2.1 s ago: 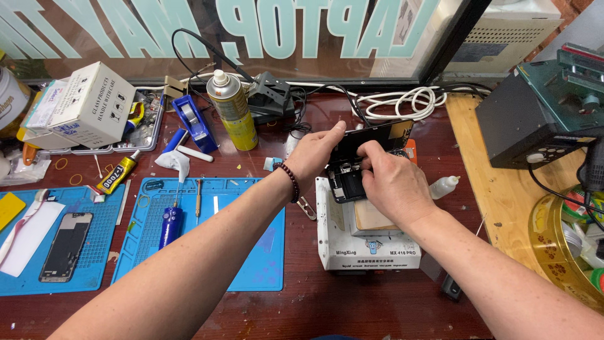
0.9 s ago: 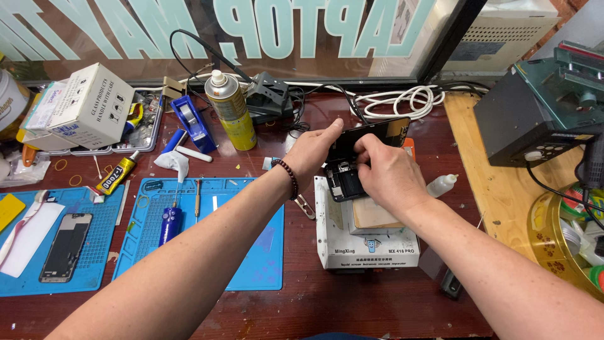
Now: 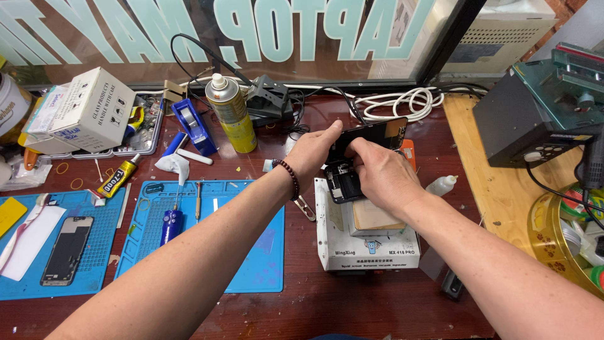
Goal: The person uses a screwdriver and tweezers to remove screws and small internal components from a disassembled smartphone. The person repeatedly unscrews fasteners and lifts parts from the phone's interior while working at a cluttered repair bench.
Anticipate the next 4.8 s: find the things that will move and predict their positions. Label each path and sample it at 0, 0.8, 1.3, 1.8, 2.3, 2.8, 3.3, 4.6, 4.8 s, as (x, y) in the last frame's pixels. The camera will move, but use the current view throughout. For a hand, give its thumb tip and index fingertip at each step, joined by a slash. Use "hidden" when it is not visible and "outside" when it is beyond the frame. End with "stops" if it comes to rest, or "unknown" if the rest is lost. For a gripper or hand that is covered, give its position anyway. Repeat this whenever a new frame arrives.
black smartphone display panel: (367, 136) (366, 142) (364, 142) (360, 142) (367, 140) (357, 138) (354, 138) (327, 123) (314, 125)
left hand: (337, 123)/(348, 143) (340, 123)/(350, 139) (342, 123)/(351, 140) (343, 121)/(351, 140) (339, 123)/(348, 139) (328, 120)/(343, 137) (320, 120)/(336, 135) (288, 115)/(309, 121) (275, 121)/(300, 125)
right hand: (362, 167)/(351, 154) (399, 159)/(396, 158) (398, 157)/(389, 144) (391, 157)/(393, 151) (421, 145)/(421, 146) (382, 203)/(381, 186) (371, 209)/(370, 190) (366, 202)/(362, 183) (367, 198)/(361, 182)

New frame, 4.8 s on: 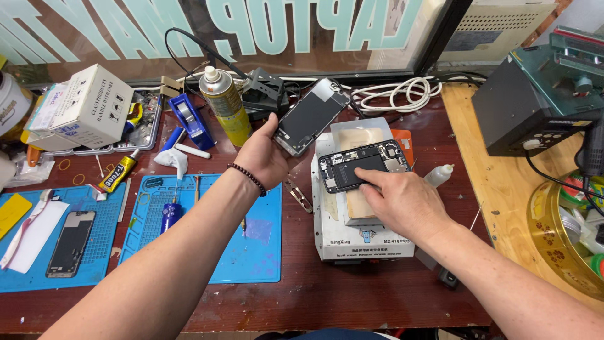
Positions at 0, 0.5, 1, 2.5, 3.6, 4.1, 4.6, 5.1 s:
black smartphone display panel: (311, 117) (236, 174) (251, 169) (441, 90) (171, 164) (179, 167) (156, 172) (156, 172)
left hand: (272, 114)/(297, 118) (208, 178)/(226, 177) (226, 174)/(242, 174) (415, 138)/(370, 61) (189, 190)/(160, 163) (192, 194)/(170, 165) (234, 153)/(233, 146) (332, 167)/(310, 161)
right hand: (364, 189)/(359, 174) (360, 176)/(359, 169) (379, 179)/(378, 173) (417, 112)/(409, 116) (260, 166)/(257, 164) (267, 167)/(263, 165) (320, 187)/(316, 182) (364, 205)/(367, 173)

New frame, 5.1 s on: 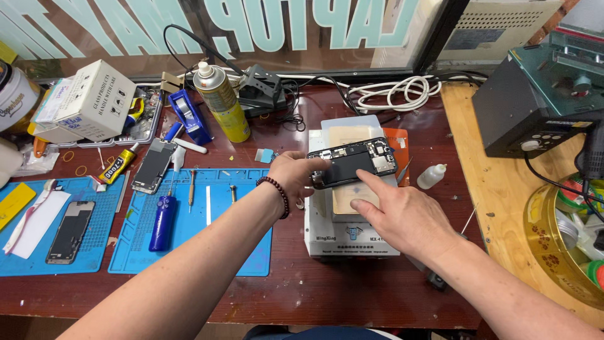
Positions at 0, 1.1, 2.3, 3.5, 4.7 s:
left hand: (328, 165)/(308, 159) (342, 171)/(309, 153) (292, 147)/(308, 162) (292, 158)/(319, 176) (294, 159)/(321, 176)
right hand: (356, 204)/(361, 172) (353, 207)/(359, 171) (364, 206)/(368, 178) (358, 202)/(361, 177) (340, 207)/(345, 179)

